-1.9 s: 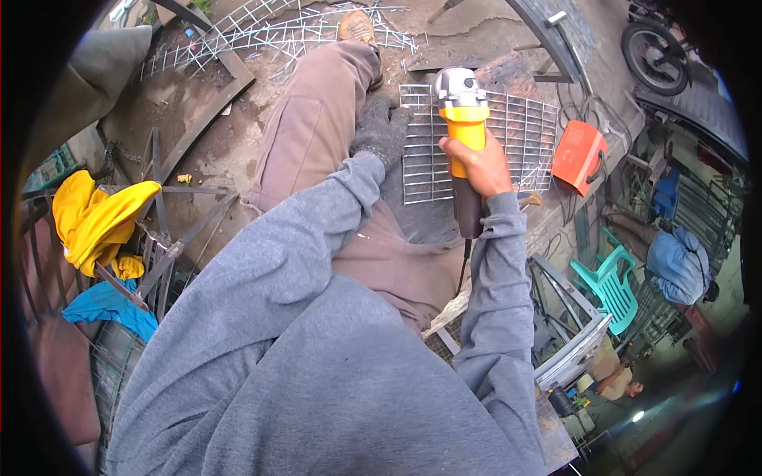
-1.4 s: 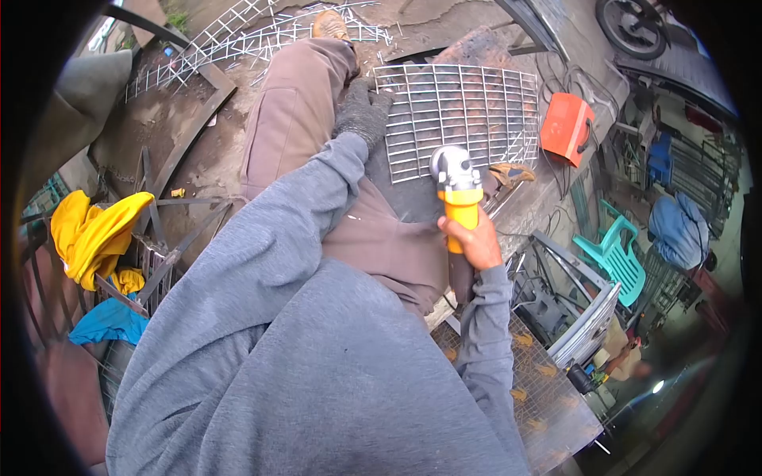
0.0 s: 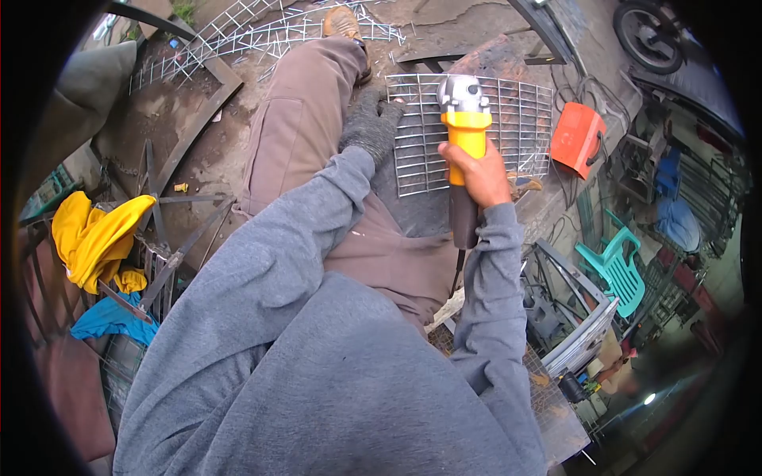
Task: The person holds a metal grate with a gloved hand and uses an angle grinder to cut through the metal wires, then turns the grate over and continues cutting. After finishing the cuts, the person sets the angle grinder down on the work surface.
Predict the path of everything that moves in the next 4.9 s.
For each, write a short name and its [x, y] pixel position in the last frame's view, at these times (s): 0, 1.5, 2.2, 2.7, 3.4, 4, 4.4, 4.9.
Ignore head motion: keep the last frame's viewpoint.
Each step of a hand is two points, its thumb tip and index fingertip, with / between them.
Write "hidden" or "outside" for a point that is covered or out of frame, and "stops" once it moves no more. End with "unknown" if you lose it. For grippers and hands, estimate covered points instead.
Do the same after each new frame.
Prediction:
yellow angle grinder: [466, 145] [481, 155] [480, 178] [455, 242] [458, 159] [462, 186] [458, 267] [445, 206]
left hand: [401, 105]/[385, 95] [400, 107]/[385, 97] [386, 95]/[380, 97] [401, 167]/[395, 115] [399, 189]/[390, 120] [398, 189]/[391, 118] [390, 119]/[380, 96] [386, 112]/[384, 108]
right hand: [444, 147]/[453, 144] [462, 159]/[471, 152] [465, 177]/[462, 177] [436, 253]/[447, 235] [436, 166]/[446, 153] [441, 196]/[450, 181] [441, 273]/[447, 259] [429, 213]/[430, 207]

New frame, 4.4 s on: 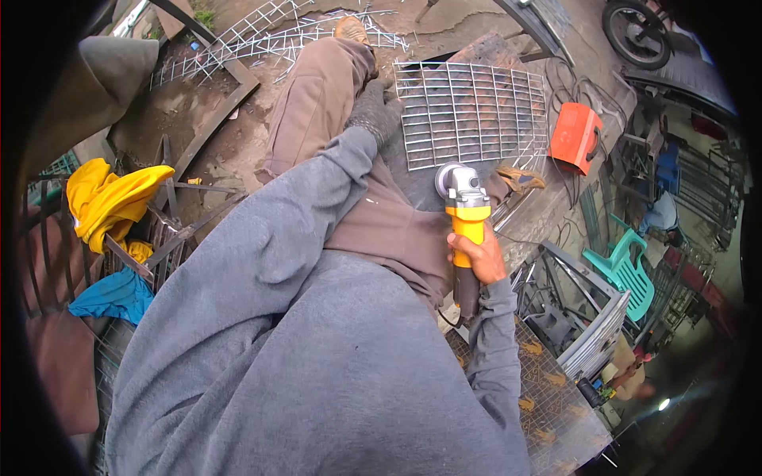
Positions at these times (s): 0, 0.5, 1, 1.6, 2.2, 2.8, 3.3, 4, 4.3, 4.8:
yellow angle grinder: [468, 232] [452, 170] [446, 111] [465, 152] [462, 203] [466, 214] [463, 136] [481, 222] [475, 222] [475, 217]
left hand: [398, 102]/[389, 84] [394, 98]/[392, 96] [394, 96]/[394, 88] [403, 91]/[396, 91] [396, 94]/[394, 90] [401, 89]/[398, 89] [394, 97]/[399, 90] [399, 86]/[395, 88] [400, 88]/[398, 91] [405, 92]/[399, 88]
right hand: [452, 237]/[456, 227] [438, 175]/[438, 175] [431, 113]/[432, 118] [447, 157]/[451, 154] [446, 209]/[449, 202] [454, 215]/[452, 213] [446, 139]/[446, 141] [465, 229]/[471, 219] [458, 228]/[470, 214] [459, 226]/[476, 210]

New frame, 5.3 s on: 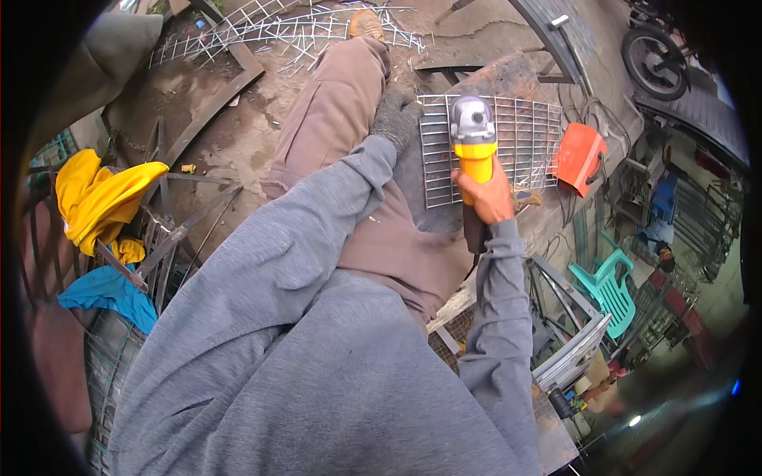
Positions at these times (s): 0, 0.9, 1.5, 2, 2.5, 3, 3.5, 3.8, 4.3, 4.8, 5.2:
yellow angle grinder: [476, 164] [464, 258] [463, 225] [452, 247] [451, 192] [452, 155] [454, 173] [458, 173] [456, 267] [467, 240] [496, 282]
right hand: [455, 174]/[472, 161] [444, 267]/[459, 253] [449, 232]/[457, 221] [453, 248]/[437, 236] [452, 190]/[434, 181] [457, 152]/[435, 146] [458, 168]/[437, 162] [462, 172]/[438, 165] [456, 267]/[440, 257] [455, 240]/[454, 229] [490, 279]/[485, 271]

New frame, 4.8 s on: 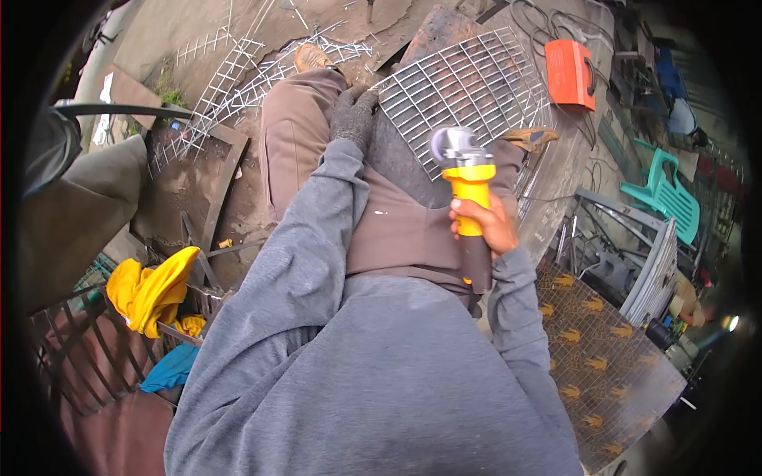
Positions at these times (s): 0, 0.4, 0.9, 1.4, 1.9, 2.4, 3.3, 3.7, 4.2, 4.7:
yellow angle grinder: [470, 199] [522, 229] [530, 236] [537, 240] [538, 237] [538, 239] [546, 206] [535, 133] [525, 126] [523, 136]
rectangular metal wire grate: [462, 98] [468, 107] [462, 104] [467, 105] [465, 105] [462, 91] [440, 91] [432, 88] [423, 85] [424, 85]
left hand: [371, 94]/[370, 90] [384, 112]/[368, 106] [423, 70]/[415, 60] [451, 64]/[437, 55] [454, 78]/[431, 49] [458, 67]/[448, 66] [470, 112]/[461, 79] unknown
right hand: [455, 204]/[455, 194] [512, 227]/[507, 223] [522, 236]/[517, 228] [529, 241]/[524, 233] [531, 238]/[527, 227] [530, 241]/[526, 230] [532, 203]/[535, 199] [520, 131]/[527, 132] [511, 126]/[517, 129] [505, 132]/[516, 135]

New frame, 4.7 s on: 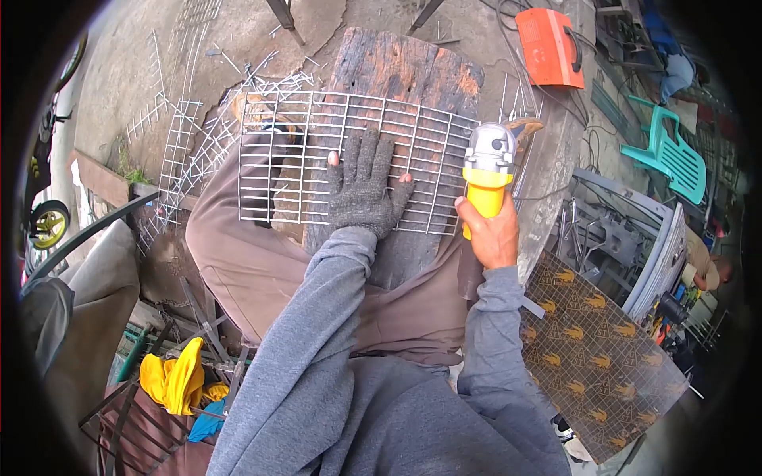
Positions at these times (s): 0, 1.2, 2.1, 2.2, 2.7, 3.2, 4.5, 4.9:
yellow angle grinder: [485, 196] [484, 220] [471, 240] [467, 237] [472, 251] [472, 260] [457, 281] [462, 284]
right hand: [459, 201]/[477, 192] [460, 227]/[471, 216] [449, 245]/[468, 233] [449, 247]/[463, 233] [448, 260]/[464, 246] [446, 271]/[462, 256] [441, 289]/[458, 274] [439, 294]/[460, 280]

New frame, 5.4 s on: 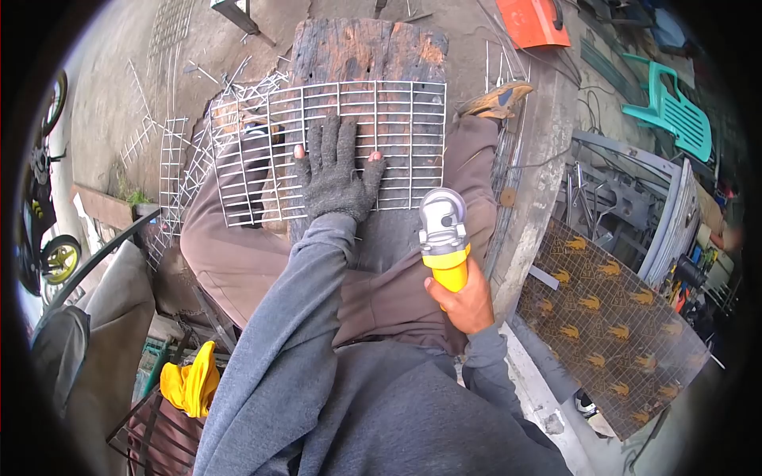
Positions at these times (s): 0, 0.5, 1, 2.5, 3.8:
yellow angle grinder: [448, 267] [457, 254] [459, 193] [470, 250] [479, 273]
right hand: [429, 281]/[447, 262] [435, 264]/[457, 250] [437, 203]/[462, 191] [455, 260]/[452, 254] [481, 276]/[462, 272]

